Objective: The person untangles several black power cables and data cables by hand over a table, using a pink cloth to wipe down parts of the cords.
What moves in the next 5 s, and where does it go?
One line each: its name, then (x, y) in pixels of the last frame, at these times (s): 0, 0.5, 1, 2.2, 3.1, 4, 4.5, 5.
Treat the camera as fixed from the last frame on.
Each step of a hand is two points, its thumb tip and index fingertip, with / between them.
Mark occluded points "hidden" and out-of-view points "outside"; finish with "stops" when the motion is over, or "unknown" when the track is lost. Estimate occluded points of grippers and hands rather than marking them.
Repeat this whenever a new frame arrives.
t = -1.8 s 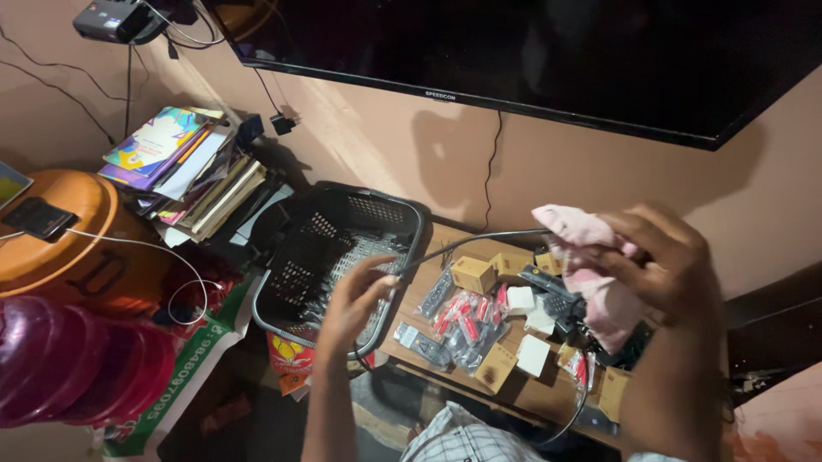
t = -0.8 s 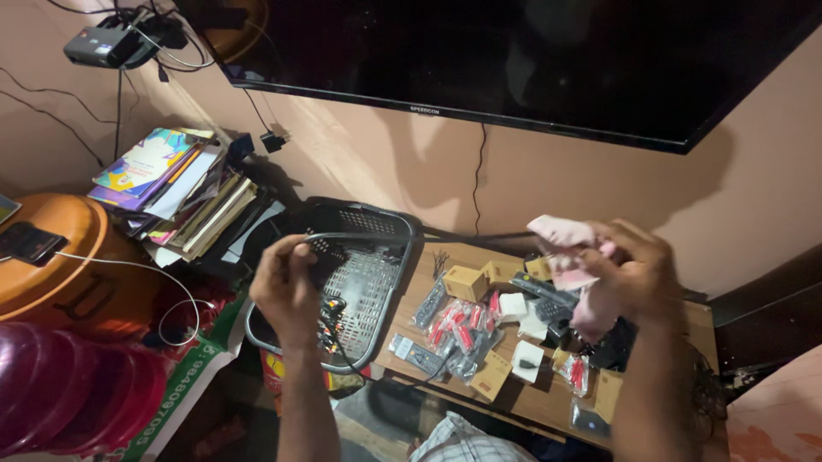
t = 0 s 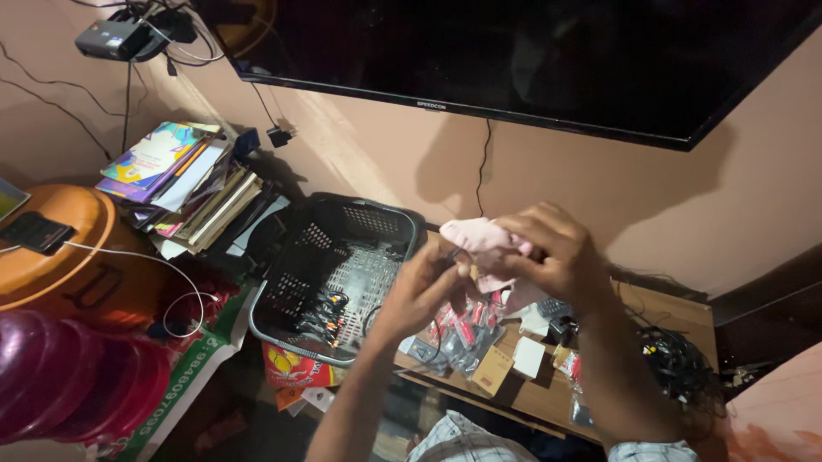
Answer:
black data cable: (450, 263) (386, 208) (340, 259) (473, 282) (416, 182) (389, 244) (371, 256) (384, 265)
pink cloth: (495, 257) (529, 271) (574, 275) hidden (570, 351) stops
left hand: (464, 269)/(469, 259) (352, 214)/(360, 218) (314, 195)/(320, 200) (474, 285)/(474, 273) (369, 258)/(385, 265) (306, 234)/(341, 212) (351, 231)/(370, 221) (376, 233)/(385, 230)
right hand: (491, 257)/(499, 234) (535, 270)/(536, 243) (590, 266)/(595, 253) (532, 223)/(500, 219) (477, 161)/(465, 170) (392, 316)/(396, 293) (392, 303)/(390, 312) (407, 274)/(404, 268)

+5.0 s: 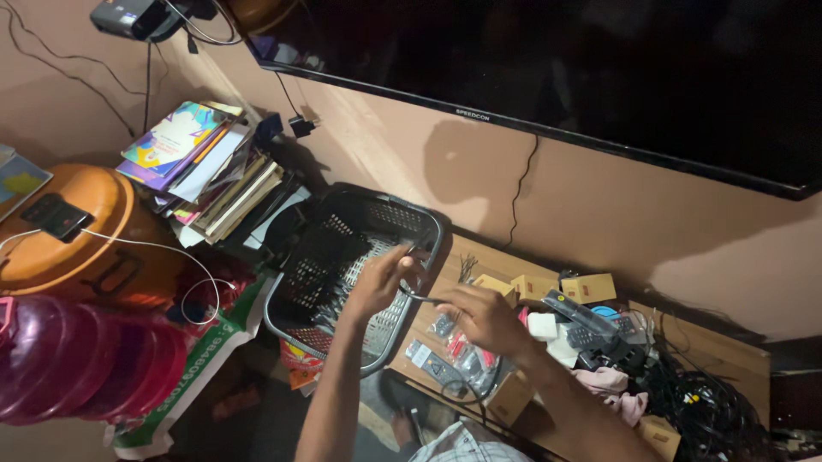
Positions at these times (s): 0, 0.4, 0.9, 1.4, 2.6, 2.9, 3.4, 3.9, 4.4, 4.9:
black data cable: (417, 295) (435, 261) (405, 257) (386, 253) (344, 232) (348, 232) (379, 238) (382, 253) (382, 256) (369, 254)
left hand: (411, 258)/(421, 253) (404, 241)/(425, 256) (363, 228)/(406, 247) (356, 236)/(386, 247) (279, 197)/(312, 191) (307, 197)/(332, 188) (367, 218)/(386, 225) (379, 228)/(390, 246) (378, 242)/(370, 271) (345, 231)/(346, 265)
right hand: (441, 311)/(439, 302) (432, 241)/(432, 233) (403, 226)/(403, 218) (394, 231)/(396, 224) (431, 290)/(430, 279) (398, 310)/(400, 299) (375, 283)/(387, 266) (377, 252)/(392, 234) (384, 248)/(391, 234) (412, 245)/(425, 236)

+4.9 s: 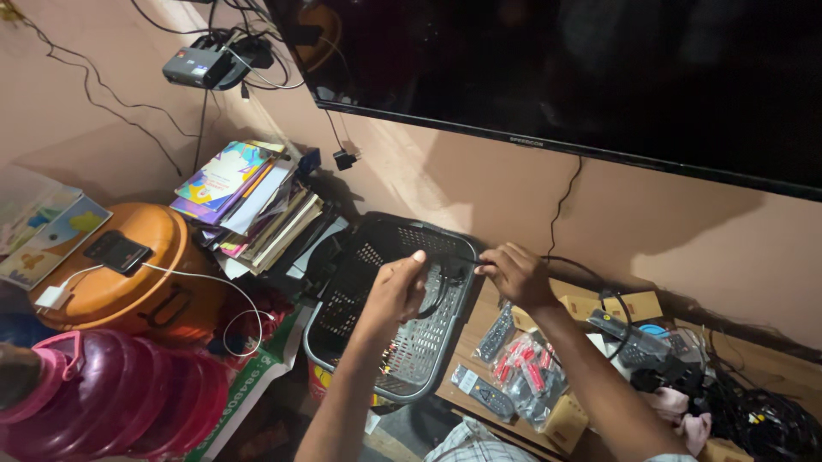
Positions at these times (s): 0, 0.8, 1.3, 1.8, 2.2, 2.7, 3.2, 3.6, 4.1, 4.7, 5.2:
black data cable: (437, 277) (390, 262) (401, 252) (410, 265) (393, 256) (411, 262) (416, 259) (419, 269) (433, 269) (470, 289) (476, 295)
left hand: (417, 256)/(418, 289) (342, 237)/(356, 259) (360, 227)/(378, 244) (378, 236)/(389, 252) (341, 236)/(357, 248) (371, 239)/(387, 252) (375, 241)/(389, 255) (393, 243)/(408, 260) (414, 242)/(428, 259) (468, 268)/(468, 284) (461, 274)/(482, 302)
right hand: (475, 267)/(488, 257) (518, 301)/(514, 282) (504, 328)/(481, 315) (531, 291)/(511, 277) (506, 291)/(495, 273) (507, 322)/(494, 317) (498, 328)/(493, 296) (530, 279)/(512, 252) (497, 314)/(487, 303) (474, 315)/(491, 293) (501, 270)/(502, 260)

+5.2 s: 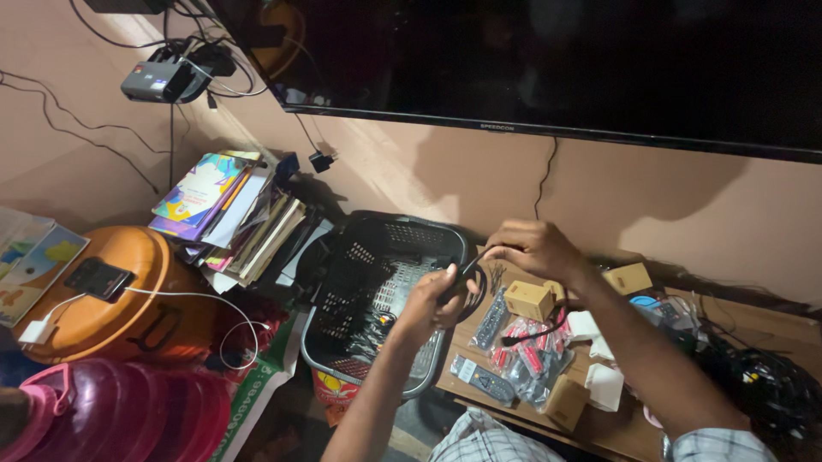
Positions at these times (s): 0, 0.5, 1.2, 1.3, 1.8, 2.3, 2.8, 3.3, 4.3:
black data cable: (465, 285) (467, 282) (429, 275) (422, 267) (444, 297) (460, 290) (464, 291) (458, 290) (451, 288)
left hand: (448, 266)/(471, 291) (449, 267)/(445, 290) (402, 246)/(410, 268) (392, 245)/(404, 265) (434, 260)/(438, 280) (441, 261)/(456, 284) (436, 262)/(450, 291) (431, 263)/(442, 293) (419, 252)/(426, 283)
right hand: (487, 258)/(488, 248) (489, 253)/(480, 238) (492, 357)/(489, 349) (495, 381)/(491, 372) (472, 340)/(461, 336) (467, 270)/(457, 274) (472, 264)/(471, 260) (478, 264)/(480, 258) (457, 272)/(452, 264)

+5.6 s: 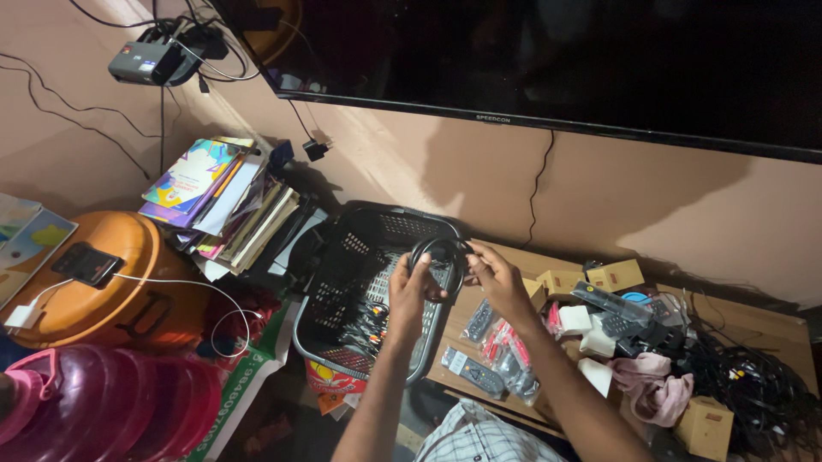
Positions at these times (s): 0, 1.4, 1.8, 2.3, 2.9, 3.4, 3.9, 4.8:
left hand: (423, 256)/(430, 260) (422, 262)/(426, 269) (407, 257)/(405, 265) (408, 257)/(427, 263) (415, 268)/(449, 260) (434, 267)/(439, 264) (429, 266)/(440, 279) (439, 270)/(449, 274)
right hand: (473, 258)/(466, 244) (461, 278)/(451, 300) (472, 290)/(457, 267) (441, 293)/(442, 285) (439, 280)/(448, 283) (447, 294)/(441, 278) (444, 272)/(432, 241) (451, 286)/(437, 242)

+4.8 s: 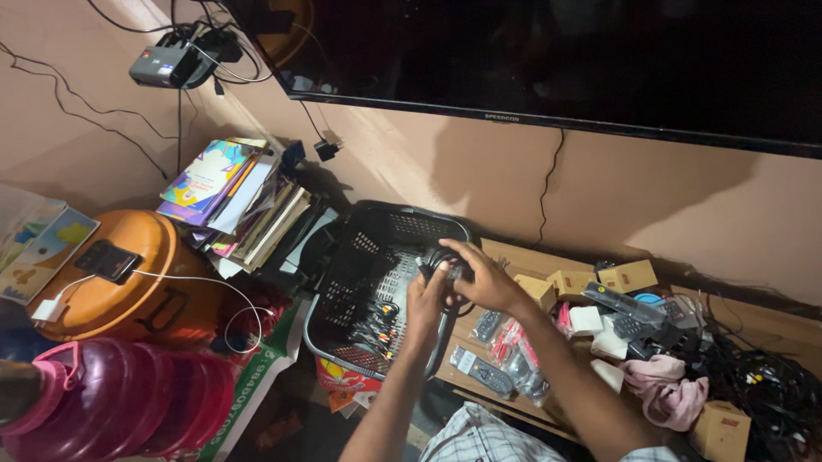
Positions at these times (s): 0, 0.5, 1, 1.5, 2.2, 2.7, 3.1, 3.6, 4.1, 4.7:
black data cable: (444, 276) (438, 278) (438, 277) (461, 273) (486, 272) (477, 273) (488, 262) (457, 274) (452, 285) (446, 277)
left hand: (444, 267)/(455, 271) (446, 269)/(454, 281) (454, 274)/(458, 283) (464, 286)/(463, 296) (489, 301)/(488, 301) (488, 289)/(481, 287) (489, 272)/(492, 273) (457, 276)/(453, 279) (450, 286)/(447, 295) (443, 279)/(446, 289)
right hand: (457, 282)/(442, 239) (454, 308)/(435, 254) (450, 307)/(436, 253) (446, 284)/(450, 272) (473, 269)/(476, 267) (467, 253)/(474, 257) (479, 243)/(485, 251) (497, 249)/(503, 243) (492, 259)/(493, 253) (486, 239)/(487, 243)

